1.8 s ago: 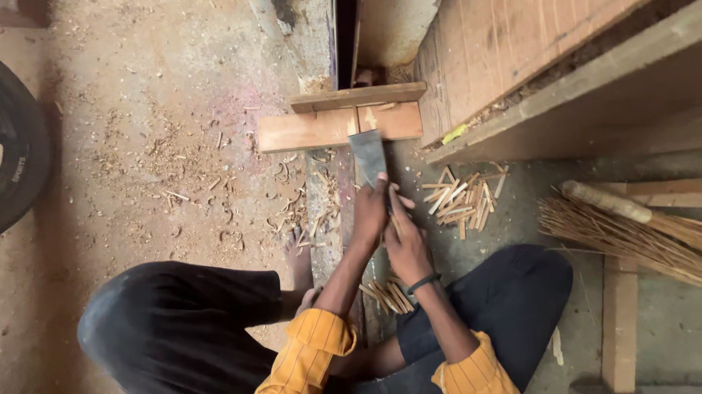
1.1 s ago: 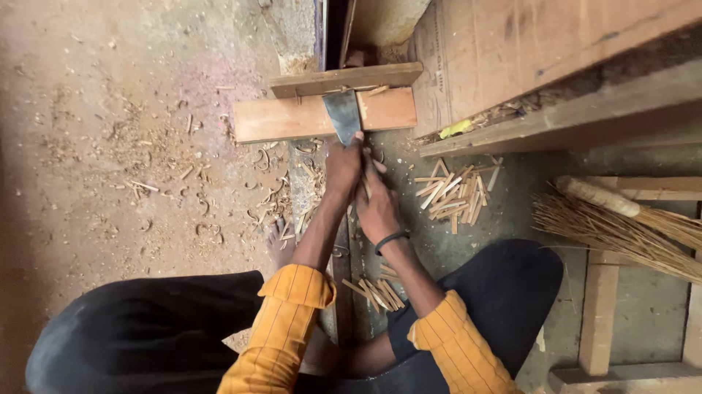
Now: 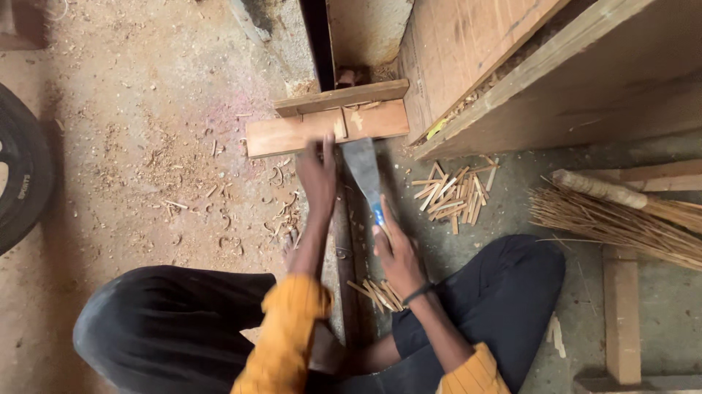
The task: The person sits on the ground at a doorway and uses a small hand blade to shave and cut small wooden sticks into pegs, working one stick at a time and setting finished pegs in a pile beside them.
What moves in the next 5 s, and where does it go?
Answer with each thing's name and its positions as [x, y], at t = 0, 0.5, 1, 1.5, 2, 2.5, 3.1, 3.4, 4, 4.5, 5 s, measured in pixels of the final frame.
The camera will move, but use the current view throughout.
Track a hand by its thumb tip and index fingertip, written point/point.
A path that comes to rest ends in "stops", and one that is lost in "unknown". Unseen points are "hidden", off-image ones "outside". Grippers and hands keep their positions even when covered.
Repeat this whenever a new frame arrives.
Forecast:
metal scraper blade with blue-collared wooden handle: [371, 190] [353, 179] [347, 154] [440, 254] [367, 177] [374, 218] [536, 323] [522, 311] [529, 306] stops
small wooden stick: [341, 124] [341, 124] [344, 121] [347, 118] [327, 249] [318, 275] hidden hidden hidden hidden hidden
left hand: [333, 135]/[330, 149] [355, 187]/[365, 205] [349, 155]/[354, 180] [346, 123]/[337, 127] [325, 262]/[322, 254] [314, 286]/[311, 274] [383, 277]/[394, 262] [384, 266]/[390, 254] [394, 284]/[397, 265] [392, 276]/[402, 255] [335, 147]/[327, 146]
right hand: [376, 232]/[385, 196] [368, 223]/[365, 183] [355, 193]/[361, 151] [425, 309]/[434, 305] [328, 228]/[345, 225] [364, 272]/[376, 271] [494, 348]/[500, 352] [486, 340]/[492, 338] [492, 337]/[499, 335] stops

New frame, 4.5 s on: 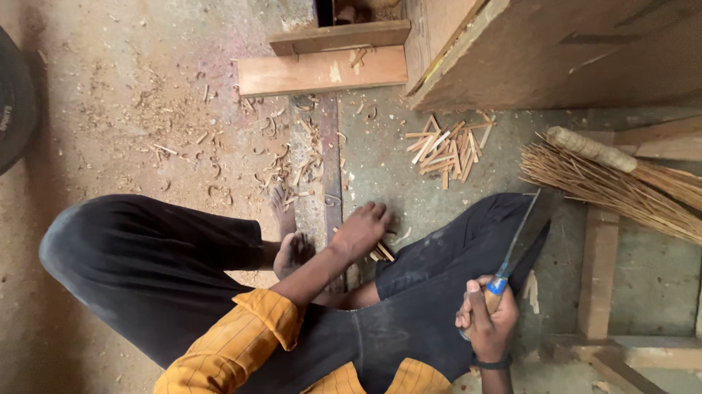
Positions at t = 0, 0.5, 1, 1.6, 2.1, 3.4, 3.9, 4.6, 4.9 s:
metal scraper blade with blue-collared wooden handle: [509, 258] [505, 257] [502, 258] [372, 162] [347, 136] [334, 107] [342, 126] [332, 102] [369, 160]
left hand: [378, 229]/[390, 210] [328, 89]/[320, 87] [336, 86]/[340, 79] [326, 123]/[345, 141] [350, 143]/[359, 155] [338, 117]/[341, 133] [347, 133]/[352, 150] [333, 101]/[340, 113] [328, 81]/[322, 82]
right hand: [472, 287]/[476, 286] [472, 287]/[474, 286] [468, 289]/[472, 287] [372, 196]/[376, 181] [356, 172]/[358, 131] [346, 152]/[347, 108] [352, 168]/[356, 122] [341, 137]/[341, 94] [370, 192]/[379, 165]

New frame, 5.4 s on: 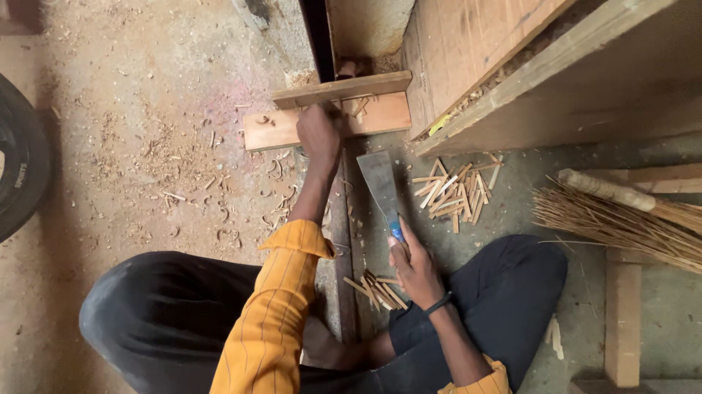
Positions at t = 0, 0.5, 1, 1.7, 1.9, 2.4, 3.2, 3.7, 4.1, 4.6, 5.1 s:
metal scraper blade with blue-collared wooden handle: [388, 208] [370, 192] [350, 178] [345, 144] [360, 201] [504, 320] [512, 310] [513, 305] [511, 304] [515, 306] [380, 204]
small wooden stick: [338, 107] [337, 108] [342, 114] [342, 114] [342, 114] [367, 160] hidden hidden hidden hidden hidden
small wooden stick: hidden hidden hidden hidden hidden hidden hidden [385, 200] [341, 119] stops
left hand: [336, 112]/[335, 111] [340, 99]/[329, 103] [351, 184]/[365, 197] [342, 137]/[347, 159] [313, 150]/[310, 159] [360, 165]/[359, 166] [388, 273]/[386, 261] [376, 214]/[370, 207] [350, 133]/[336, 136] [341, 134]/[348, 111] [345, 142]/[335, 109]
right hand: [391, 245]/[396, 218] [374, 225]/[383, 187] [363, 212]/[360, 171] [350, 178]/[352, 135] [368, 233]/[375, 197] [496, 350]/[499, 317] [504, 342]/[500, 307] [503, 338]/[501, 304] [500, 337]/[499, 304] [501, 337]/[501, 305] [378, 239]/[394, 199]

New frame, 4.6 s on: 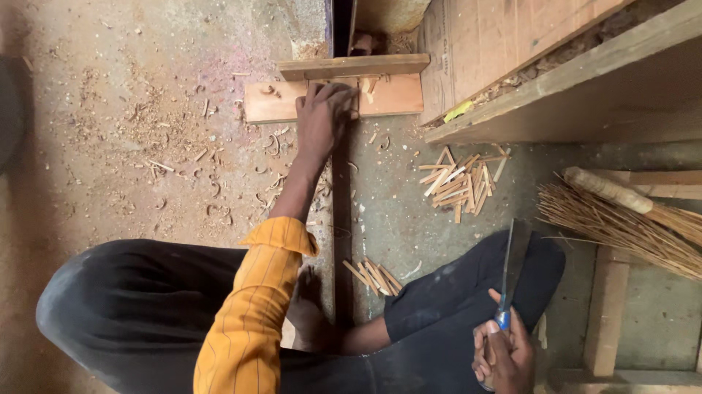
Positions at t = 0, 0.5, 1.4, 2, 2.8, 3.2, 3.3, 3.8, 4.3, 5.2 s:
metal scraper blade with blue-collared wooden handle: [507, 295] [385, 188] [359, 159] [362, 137] [393, 220] [390, 217] [388, 220] [390, 217] [393, 215] [359, 141]
small wooden stick: [355, 96] [352, 93] [355, 94] [354, 93] [354, 91] [320, 112] [335, 95] [343, 95] [348, 88] [354, 86]
left hand: [347, 113]/[357, 89] [352, 121]/[344, 85] [359, 163]/[376, 183] [367, 130]/[369, 156] [360, 94]/[345, 81] [318, 107]/[313, 106] [338, 102]/[329, 99] [350, 107]/[342, 100] [355, 91]/[346, 90] [360, 143]/[362, 158]
right hand: [491, 325]/[493, 294] [381, 224]/[399, 184] [365, 207]/[370, 162] [363, 183]/[376, 138] [394, 257]/[404, 216] [390, 254]/[400, 215] [390, 256]/[398, 216] [392, 253]/[401, 214] [392, 252]/[403, 212] [365, 181]/[372, 133]

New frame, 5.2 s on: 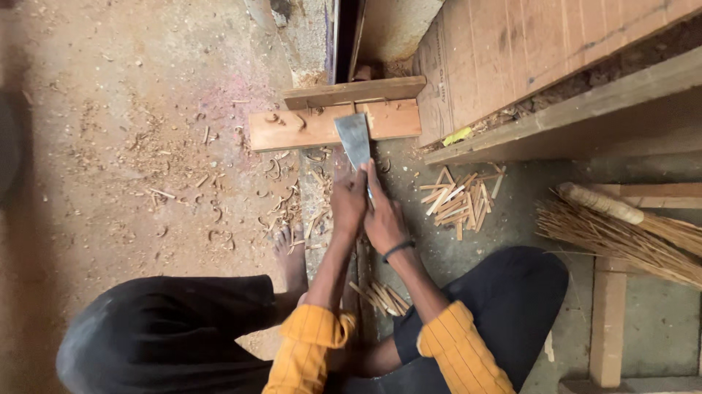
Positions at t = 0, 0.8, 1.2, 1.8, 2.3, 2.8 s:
metal scraper blade with blue-collared wooden handle: [361, 163] [366, 171] [353, 149] [467, 274] [527, 319] [524, 313]
small wooden stick: [352, 108] [352, 108] [354, 112] [356, 119] [426, 195] [390, 210]
left hand: [362, 165]/[364, 179] [367, 172]/[370, 199] [356, 145]/[356, 173] [360, 117]/[343, 107] [414, 188]/[409, 180] [382, 291]/[386, 283]
right hand: [368, 203]/[375, 156] [375, 213]/[380, 168] [361, 184]/[363, 137] [464, 317]/[471, 283] [521, 348]/[524, 311] [518, 343]/[521, 305]

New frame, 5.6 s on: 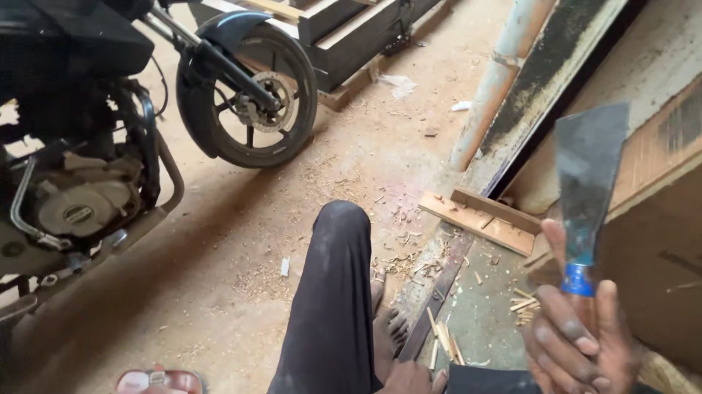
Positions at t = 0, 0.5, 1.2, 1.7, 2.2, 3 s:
metal scraper blade with blue-collared wooden handle: [580, 241] [420, 311] [522, 366] [491, 317] [491, 327] [473, 280]
right hand: [617, 302]/[548, 251] [467, 270]/[452, 254] [505, 380]/[507, 372] [472, 340]/[500, 331] [472, 349]/[497, 343] [463, 298]/[484, 281]

